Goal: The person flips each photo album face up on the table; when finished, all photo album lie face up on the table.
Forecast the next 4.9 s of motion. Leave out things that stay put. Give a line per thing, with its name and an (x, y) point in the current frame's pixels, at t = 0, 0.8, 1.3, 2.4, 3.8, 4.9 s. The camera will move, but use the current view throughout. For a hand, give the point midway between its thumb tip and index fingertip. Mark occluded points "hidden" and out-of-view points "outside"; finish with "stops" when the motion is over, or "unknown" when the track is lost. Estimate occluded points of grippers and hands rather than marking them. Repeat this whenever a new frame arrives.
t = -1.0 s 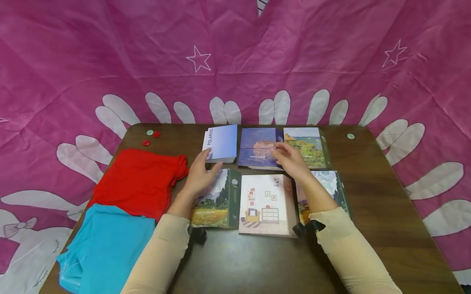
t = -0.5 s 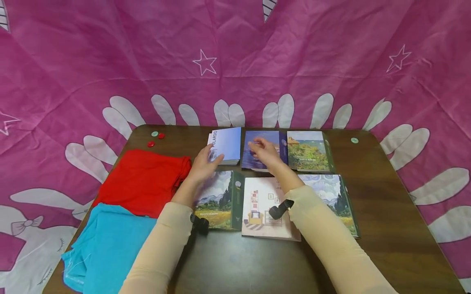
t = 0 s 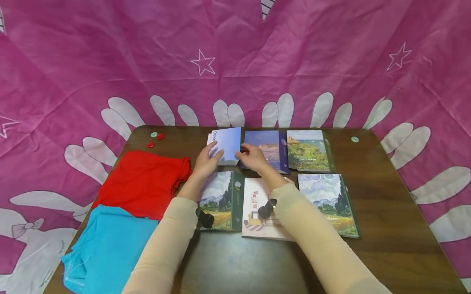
light blue Polaroid album: (225, 145) (228, 142) (232, 138) (212, 144) (224, 147) (224, 147)
left hand: (218, 145) (230, 151) (229, 145) (198, 144) (208, 146) (250, 151)
right hand: (236, 148) (240, 143) (239, 139) (226, 152) (234, 145) (282, 145)

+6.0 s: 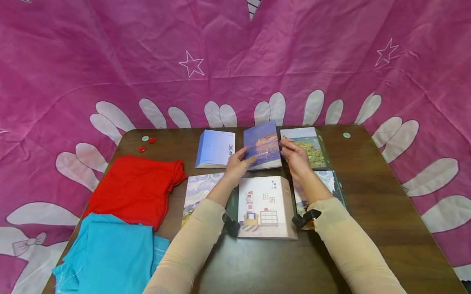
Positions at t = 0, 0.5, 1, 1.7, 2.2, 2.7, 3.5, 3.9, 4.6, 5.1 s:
left hand: (251, 151) (247, 149) (248, 151) (263, 151) (255, 139) (247, 141) (243, 144) (265, 146) (292, 154) (294, 154)
right hand: (281, 143) (272, 147) (271, 148) (281, 140) (267, 143) (267, 148) (275, 145) (301, 134) (327, 142) (323, 142)

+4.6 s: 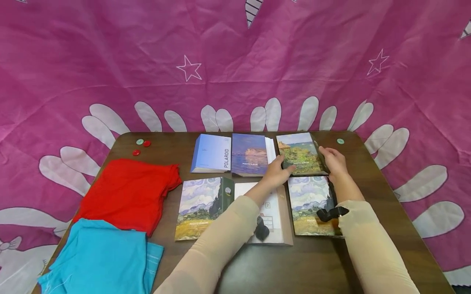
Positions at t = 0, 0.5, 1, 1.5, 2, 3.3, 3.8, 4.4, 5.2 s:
olive green coastal painting album: (301, 154) (301, 149) (298, 145) (287, 143) (283, 144) (303, 153) stops
left hand: (288, 159) (290, 159) (290, 148) (283, 138) (280, 139) (291, 158) (268, 154) (242, 165) (207, 195)
right hand: (322, 147) (318, 147) (307, 137) (293, 147) (292, 153) (319, 150) (312, 144) (279, 162) (240, 190)

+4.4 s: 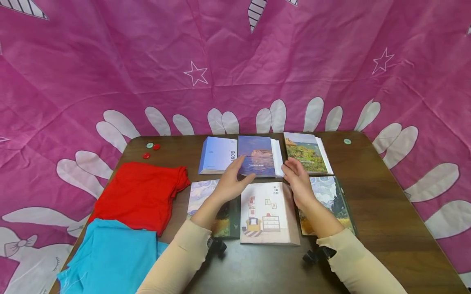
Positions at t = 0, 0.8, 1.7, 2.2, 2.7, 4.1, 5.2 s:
green wheat field painting album: (213, 209) (213, 209) (218, 205) (224, 198) (229, 198) (212, 204) (209, 205)
left hand: (247, 165) (213, 194) (208, 200) (216, 198) (222, 191) (194, 194) (226, 196)
right hand: (284, 162) (246, 190) (235, 195) (234, 190) (237, 186) (229, 197) (265, 190)

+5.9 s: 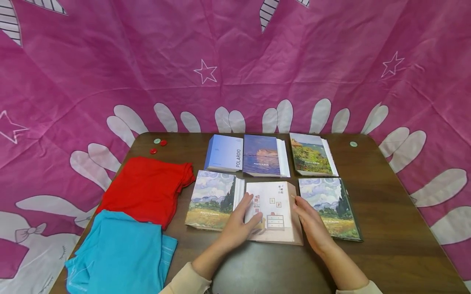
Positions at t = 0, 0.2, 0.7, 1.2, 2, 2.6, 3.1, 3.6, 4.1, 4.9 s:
pale pink room illustration album: (272, 212) (272, 212) (272, 210) (274, 207) (279, 200) (258, 199) (264, 203) (271, 203) stops
left hand: (254, 204) (256, 204) (258, 206) (260, 204) (266, 194) (251, 189) (248, 193) (251, 192) (258, 183) (297, 201)
right hand: (293, 202) (291, 201) (294, 198) (293, 199) (288, 186) (271, 197) (277, 197) (286, 193) (302, 185) (337, 189)

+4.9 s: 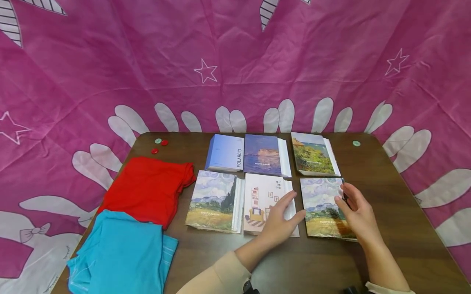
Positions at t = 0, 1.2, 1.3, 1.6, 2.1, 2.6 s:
green wheat field painting album: (330, 207) (317, 206) (317, 206) (326, 202) (319, 198) (304, 200)
left hand: (299, 201) (311, 212) (310, 211) (316, 207) (309, 196) (298, 194)
right hand: (339, 189) (339, 199) (340, 198) (345, 194) (327, 195) (316, 201)

